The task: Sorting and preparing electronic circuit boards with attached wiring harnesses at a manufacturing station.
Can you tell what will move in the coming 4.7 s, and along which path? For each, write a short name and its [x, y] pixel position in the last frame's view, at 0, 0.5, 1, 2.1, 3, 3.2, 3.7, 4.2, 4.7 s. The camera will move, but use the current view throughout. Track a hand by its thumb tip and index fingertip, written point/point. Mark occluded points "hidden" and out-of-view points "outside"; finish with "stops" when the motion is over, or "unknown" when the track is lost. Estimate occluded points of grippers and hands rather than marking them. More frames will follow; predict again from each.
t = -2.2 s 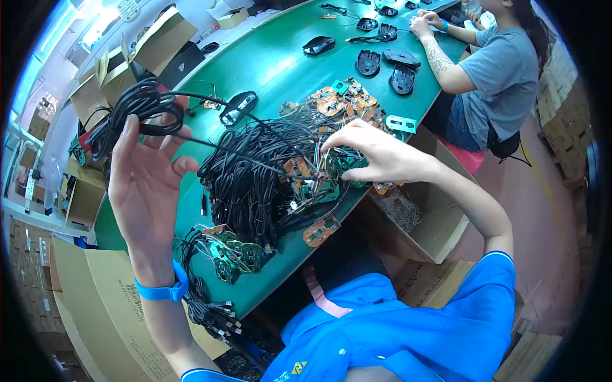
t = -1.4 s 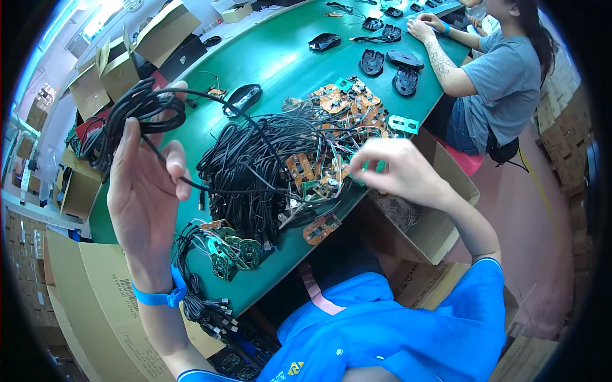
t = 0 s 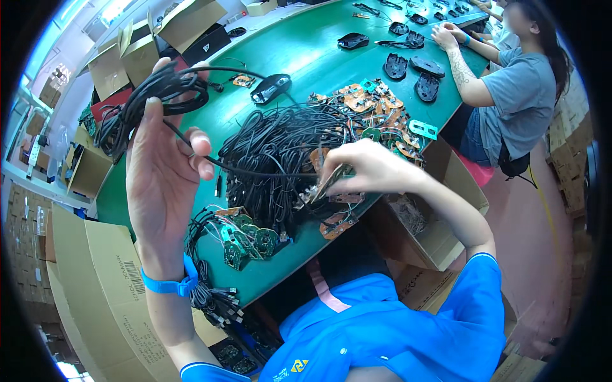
coiled black cable with circuit board: [174, 91] [178, 65] [126, 92] outside hidden hidden hidden [129, 65] [146, 140]
coiled black cable with circuit board: [129, 117] [144, 82] [107, 84] outside outside outside hidden [34, 143] [44, 168]
left hand: [140, 109]/[170, 71] [157, 86]/[179, 71] [103, 104]/[132, 69] outside unknown
right hand: [334, 194]/[333, 180] [369, 134]/[370, 139] [334, 144]/[339, 147] outside unknown

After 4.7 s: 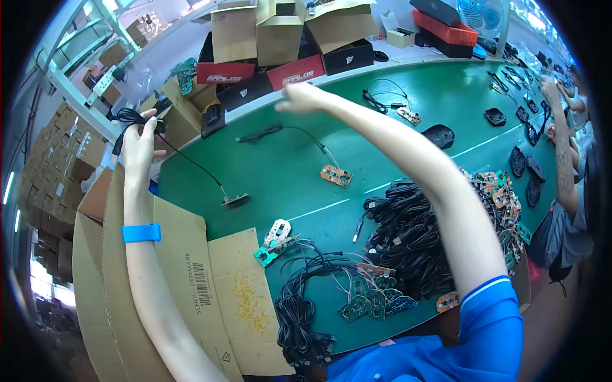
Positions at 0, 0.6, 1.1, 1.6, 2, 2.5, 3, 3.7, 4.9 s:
coiled black cable with circuit board: [263, 133] [266, 124] [277, 124] stops
coiled black cable with circuit board: [134, 119] [145, 104] [180, 97] [180, 171] [213, 163] stops
black mouse shell: [534, 192] [534, 192] [534, 192] hidden hidden hidden [523, 189] [530, 198] [227, 223]
left hand: [152, 116]/[157, 111] [162, 95]/[170, 90] [198, 97]/[206, 95] [168, 166]/[153, 145] [214, 159]/[208, 140] [276, 305]/[287, 288] [315, 339]/[323, 322] [354, 322]/[351, 296] [226, 237]/[222, 223]
right hand: [278, 112]/[290, 102] [335, 167]/[316, 145] [273, 187]/[272, 164] [351, 231]/[336, 207] [394, 313]/[390, 303] [530, 199]/[532, 197] [524, 203]/[526, 199] [530, 200]/[531, 207] [509, 166]/[513, 167]

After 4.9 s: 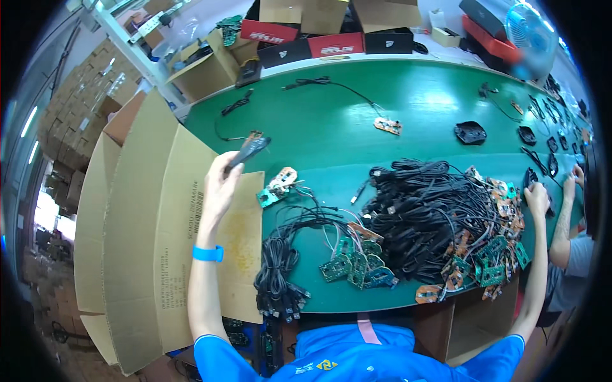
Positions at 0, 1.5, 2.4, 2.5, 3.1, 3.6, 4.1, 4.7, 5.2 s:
black mouse shell: [247, 154] [273, 153] stops
black mouse shell: [531, 180] [394, 131] [407, 137] stops
wired green circuit board: [284, 180] [284, 180] [284, 180] [284, 180] [287, 176] [304, 194] [312, 213] [316, 229] [265, 187]
wired green circuit board: [283, 190] [283, 190] [283, 190] [283, 190] [291, 199] [299, 207] [304, 226] [291, 227] [274, 186]
left hand: [242, 169]/[242, 156] [240, 173]/[243, 157] [253, 273]/[256, 261] [267, 273]/[270, 261] [312, 196]/[300, 201] [310, 233]/[311, 222] [319, 259]/[323, 246] [304, 251]/[311, 246] [268, 208]/[273, 212]
right hand: [530, 191]/[533, 194] [415, 144]/[411, 141] [421, 295]/[413, 287] [405, 307]/[398, 298] [367, 321]/[356, 313] [360, 300]/[350, 289] [337, 227]/[330, 202] [335, 231]/[325, 214] [322, 200]/[315, 186]

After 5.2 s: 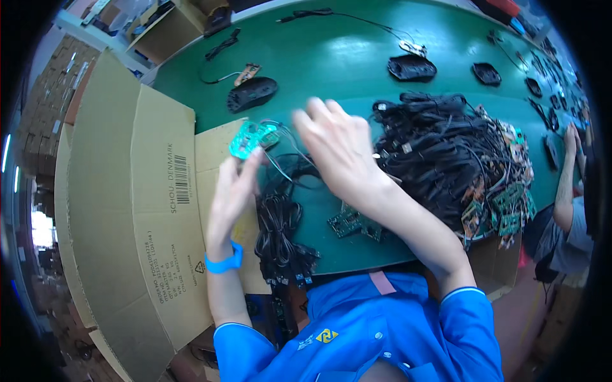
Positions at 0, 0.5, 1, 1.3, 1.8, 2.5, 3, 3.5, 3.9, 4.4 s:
wired green circuit board: [251, 139] [254, 173] stops
wired green circuit board: [262, 137] [284, 152] stops
wired green circuit board: [345, 223] [345, 223] [345, 223] [349, 214] [349, 224] [339, 226] [337, 229] stops
left hand: [257, 163]/[263, 167] [299, 219]/[293, 211] [346, 239]/[337, 201] [360, 238]/[332, 195] [362, 246]/[354, 219] [347, 240]/[336, 208] [342, 242]/[335, 207] stops
right hand: [321, 145]/[311, 130] [393, 217]/[387, 204] [401, 240]/[400, 222] [365, 229]/[364, 205] [354, 234]/[348, 210] [350, 230]/[350, 218] [348, 226]/[348, 218] [344, 229]/[345, 221] stops

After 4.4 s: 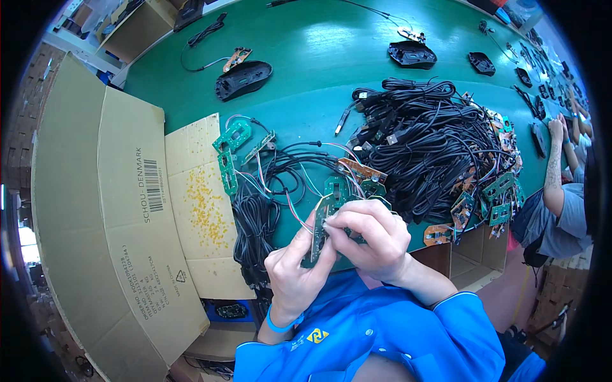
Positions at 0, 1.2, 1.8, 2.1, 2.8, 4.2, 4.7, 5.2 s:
wired green circuit board: [321, 229] [317, 228] [305, 238] [304, 247] [233, 131] [265, 117] stops
wired green circuit board: [358, 218] [358, 218] [358, 218] [358, 218] [358, 218] [329, 218] [323, 222] [306, 230]
wired green circuit board: hidden hidden hidden hidden [382, 246] hidden [360, 214] [369, 217]
left hand: [329, 241]/[316, 206] [326, 241]/[318, 206] [312, 248]/[299, 229] [314, 251]/[298, 240] [243, 154]/[229, 134] [330, 239]/[329, 212] [324, 236]/[321, 212] [305, 244]/[309, 221]
right hand: [330, 228]/[331, 219] [333, 227]/[333, 220] [215, 197]/[219, 191] [211, 215]/[212, 213] [368, 186]/[367, 169] [358, 227]/[356, 213] [362, 201]/[360, 176] [376, 184]/[366, 163]

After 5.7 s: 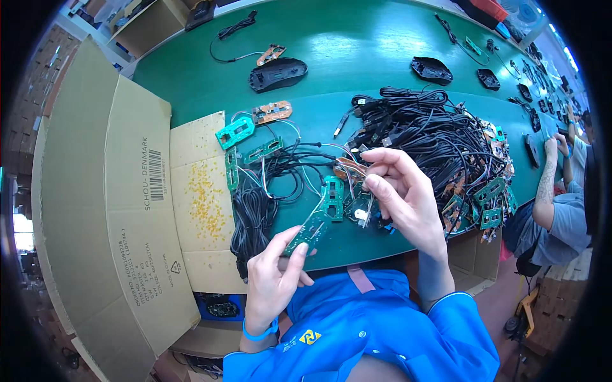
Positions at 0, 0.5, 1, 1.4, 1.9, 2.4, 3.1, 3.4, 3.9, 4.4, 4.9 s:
wired green circuit board: [308, 235] [335, 228] [316, 235] [298, 240] [331, 263] stops
wired green circuit board: [361, 205] [360, 243] [332, 237] [342, 230] [351, 221] [349, 222] [312, 222] [314, 229] [319, 228] stops
left hand: [305, 249]/[302, 227] [320, 248]/[313, 217] [299, 252]/[275, 216] [296, 256]/[273, 222] [309, 261]/[305, 231] [328, 256]/[324, 230] [329, 239]/[318, 207] [326, 238]/[313, 205] [325, 242]/[316, 207] unknown
right hand: [369, 178]/[363, 155] [351, 210]/[338, 182] [334, 212]/[322, 184] [357, 218]/[349, 189] [350, 222]/[343, 196] [346, 182]/[342, 149] [332, 227]/[332, 217] [329, 225]/[329, 217] [333, 228]/[333, 218] stops

